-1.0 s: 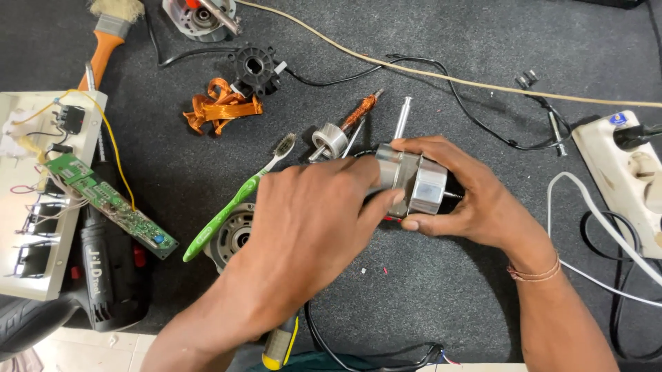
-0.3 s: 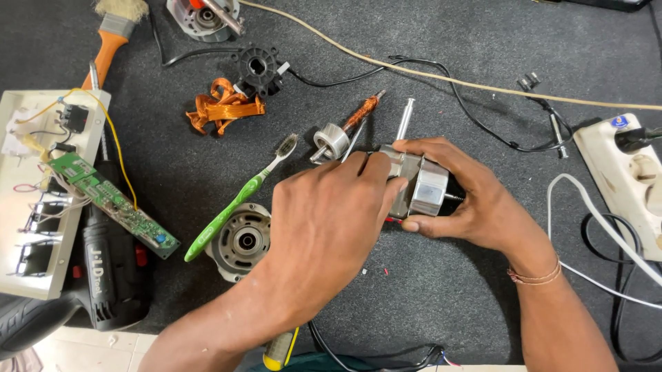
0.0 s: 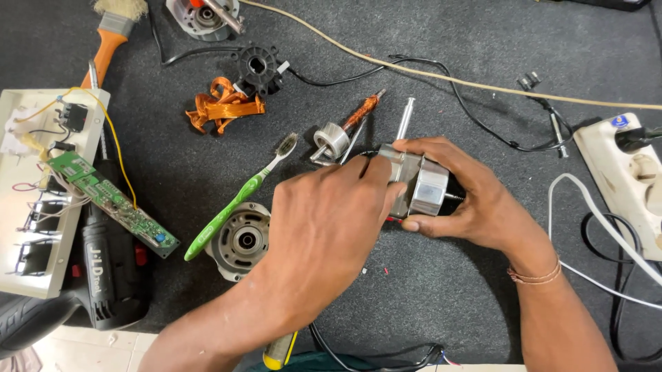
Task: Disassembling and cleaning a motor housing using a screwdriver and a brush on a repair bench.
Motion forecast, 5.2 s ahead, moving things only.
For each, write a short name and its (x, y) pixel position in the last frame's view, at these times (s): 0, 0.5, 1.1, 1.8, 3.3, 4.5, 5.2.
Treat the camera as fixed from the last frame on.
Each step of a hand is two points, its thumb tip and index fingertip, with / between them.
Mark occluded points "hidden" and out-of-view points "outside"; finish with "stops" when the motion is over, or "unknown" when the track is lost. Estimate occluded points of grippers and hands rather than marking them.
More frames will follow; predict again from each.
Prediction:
left hand: (398, 190)/(375, 186) (380, 208)/(363, 216) (408, 173)/(377, 184) (381, 223)/(362, 220) (398, 198)/(365, 198) (393, 190)/(370, 194) (382, 219)/(358, 215)

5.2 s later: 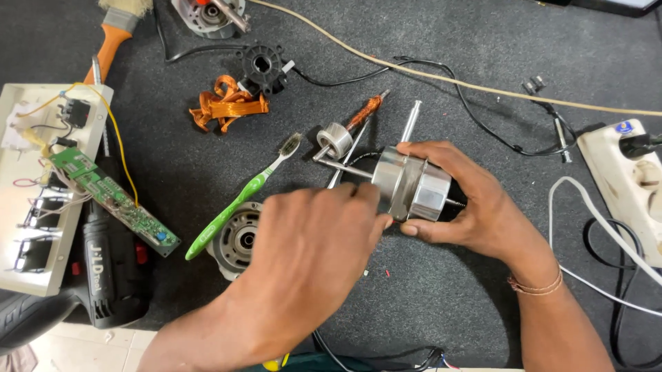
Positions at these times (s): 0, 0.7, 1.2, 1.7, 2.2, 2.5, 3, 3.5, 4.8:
left hand: (386, 223)/(362, 218) (368, 210)/(373, 214) (363, 221)/(366, 221) (374, 187)/(377, 188) (365, 208)/(371, 210) (387, 212)/(367, 211) (380, 179)/(377, 185) (371, 202)/(376, 195) (412, 190)/(387, 190)

